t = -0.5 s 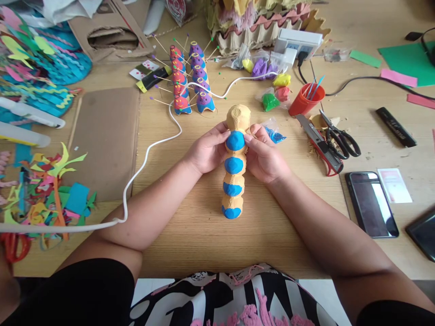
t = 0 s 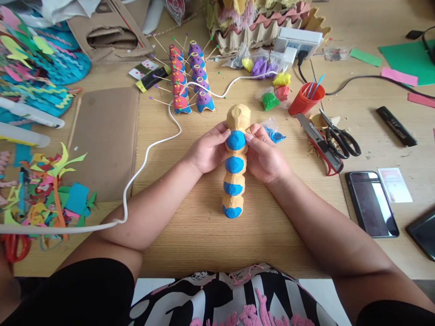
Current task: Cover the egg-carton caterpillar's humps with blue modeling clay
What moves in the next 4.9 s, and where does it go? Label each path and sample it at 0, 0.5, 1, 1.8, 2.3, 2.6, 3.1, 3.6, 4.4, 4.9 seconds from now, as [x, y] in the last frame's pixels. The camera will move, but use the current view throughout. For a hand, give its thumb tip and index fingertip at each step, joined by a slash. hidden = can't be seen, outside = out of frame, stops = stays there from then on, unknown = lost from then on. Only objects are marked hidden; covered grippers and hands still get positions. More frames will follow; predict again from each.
yellow egg-carton caterpillar with blue humps: [235, 163] [236, 161] [235, 165] [236, 167] [238, 164] [236, 164] [238, 161] [237, 160] [244, 160] [241, 167]
left hand: [231, 125]/[235, 122] [239, 128]/[238, 122] [241, 133]/[240, 126] [240, 128]/[243, 128] [245, 142]/[242, 124] [238, 132]/[238, 121] [234, 126]/[239, 115] [241, 136]/[242, 113] [240, 137]/[242, 118] [235, 129]/[239, 126]
right hand: [243, 127]/[254, 134] [244, 127]/[254, 133] [241, 131]/[252, 134] [243, 129]/[254, 139] [247, 126]/[251, 136] [239, 135]/[247, 129] [238, 137]/[243, 120] [238, 140]/[243, 121] [252, 125]/[255, 122] [243, 132]/[250, 128]

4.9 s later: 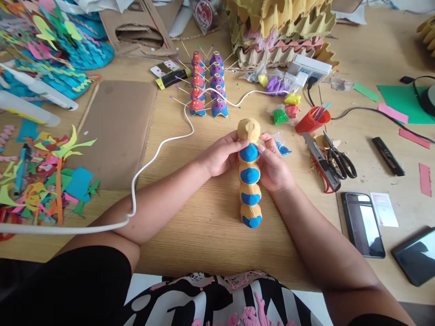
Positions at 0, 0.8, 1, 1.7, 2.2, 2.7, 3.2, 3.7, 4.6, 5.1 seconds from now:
yellow egg-carton caterpillar with blue humps: [249, 174] [244, 178] [243, 178] [251, 169] [247, 167] [243, 168] [240, 174] stops
small plastic bag of blue clay: [283, 148] [283, 148] [283, 148] [283, 148] [283, 148] [279, 147] [275, 143] [274, 140] [266, 137] [266, 142]
left hand: [251, 138]/[252, 136] [247, 142]/[250, 141] [246, 147]/[250, 143] [256, 156]/[254, 131] [256, 154]/[255, 137] [254, 143]/[252, 141] [248, 141]/[251, 135] [247, 139]/[252, 127] [249, 136]/[248, 135] [250, 144]/[251, 136]
right hand: [258, 142]/[261, 139] [250, 146]/[258, 144] [248, 148]/[257, 144] [263, 137]/[267, 144] [259, 138]/[264, 140] [268, 141]/[271, 135] [270, 145]/[269, 133] [287, 125]/[280, 131] [268, 133]/[266, 134] [267, 136]/[262, 139]

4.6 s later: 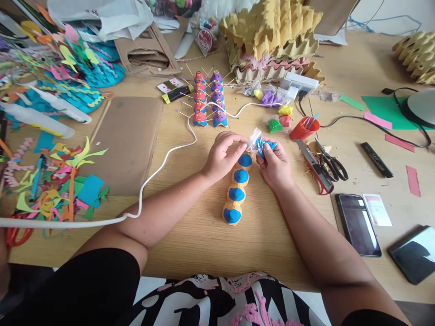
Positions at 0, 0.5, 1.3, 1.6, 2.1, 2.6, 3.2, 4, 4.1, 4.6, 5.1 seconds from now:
left hand: [247, 144]/[246, 143] [248, 150]/[249, 144] [251, 149]/[248, 151] [250, 148]/[249, 150] [250, 155]/[248, 154] [251, 152]/[247, 157] [251, 155]/[250, 157] [244, 147]/[242, 151] [242, 145]/[240, 148] [249, 150]/[249, 147] [251, 155]/[251, 149]
right hand: [264, 141]/[263, 142] [262, 143]/[259, 146] [256, 150]/[256, 149] [257, 149]/[257, 149] [254, 151]/[254, 150] [256, 153]/[263, 144] [255, 155]/[253, 159] [265, 147]/[260, 146] [267, 145]/[261, 147] [268, 146]/[260, 149] [260, 150]/[259, 147]

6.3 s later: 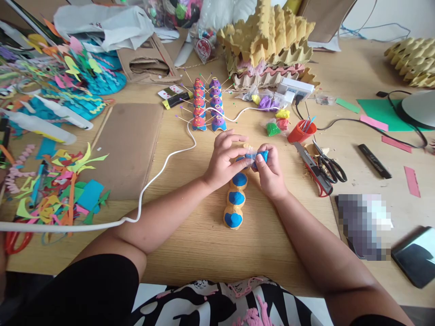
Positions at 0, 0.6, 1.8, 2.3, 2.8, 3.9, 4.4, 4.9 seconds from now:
small plastic bag of blue clay: [257, 157] [278, 144] [259, 156] [255, 163] [255, 160] [257, 152] [258, 149] [251, 152]
small lump of blue clay: [241, 158] [231, 136] [241, 159] [242, 161] [243, 154] [237, 133] [232, 131] [233, 133]
left hand: [250, 159]/[250, 154] [232, 136]/[233, 135] [253, 162]/[252, 151] [254, 164]/[252, 157] [250, 158]/[250, 154] [248, 152]/[237, 132] [246, 151]/[235, 130] [242, 147]/[235, 132]
right hand: [257, 154]/[258, 155] [280, 140]/[280, 144] [258, 153]/[261, 156] [263, 151]/[260, 166] [265, 151]/[258, 163] [252, 155]/[261, 143] [254, 151]/[259, 146] [253, 153]/[252, 154]

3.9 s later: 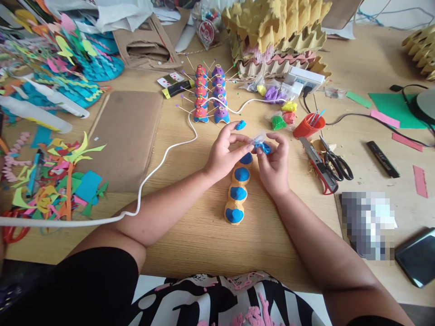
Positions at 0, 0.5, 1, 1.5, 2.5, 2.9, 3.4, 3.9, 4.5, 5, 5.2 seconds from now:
small plastic bag of blue clay: [262, 146] [263, 142] [256, 146] [259, 148] [264, 148] [265, 152] [263, 157] [265, 157] [259, 162] [265, 157] [282, 144]
small lump of blue clay: [241, 125] [236, 123] [236, 125] [239, 128] [247, 130] [247, 131] [248, 132] [246, 130] [248, 133] [244, 129] [237, 126]
left hand: [252, 146]/[241, 124] [250, 145]/[239, 122] [246, 140]/[239, 124] [248, 142]/[241, 127] [256, 152]/[249, 129] [256, 152]/[249, 129] [257, 152]/[249, 131] [258, 153]/[247, 131] [259, 152]/[250, 131] [252, 145]/[245, 128] [241, 135]/[239, 126]
right hand: [257, 149]/[266, 137] [258, 144]/[263, 140] [258, 146]/[256, 148] [263, 144]/[262, 153] [259, 146]/[259, 148] [258, 148]/[257, 152] [265, 145]/[262, 149] [266, 145]/[261, 148] [261, 150]/[257, 152] [271, 140]/[266, 145] [295, 134]/[298, 126]

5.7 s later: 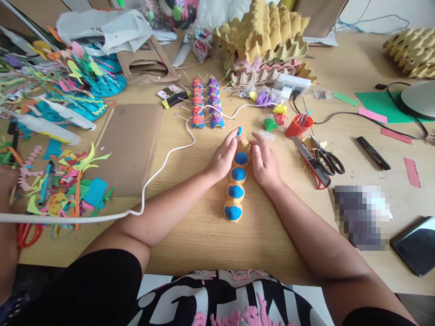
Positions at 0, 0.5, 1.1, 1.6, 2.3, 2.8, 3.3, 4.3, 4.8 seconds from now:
small lump of blue clay: [239, 131] [235, 132] [243, 140] [244, 137] [251, 134] [243, 139] [243, 138] [241, 132] [240, 130]
left hand: [233, 137]/[239, 129] [225, 135]/[235, 132] [208, 119]/[246, 140] [213, 116]/[247, 135] [216, 120]/[246, 140] [218, 120]/[247, 133] [216, 121]/[249, 132] [205, 115]/[243, 120] [209, 121]/[249, 120]
right hand: [253, 146]/[249, 134] [259, 143]/[252, 134] [238, 153]/[244, 131] [241, 138]/[239, 134] [253, 133]/[247, 135] [244, 138]/[248, 138] [241, 141]/[253, 120] [224, 155]/[224, 131] [236, 144]/[243, 115]

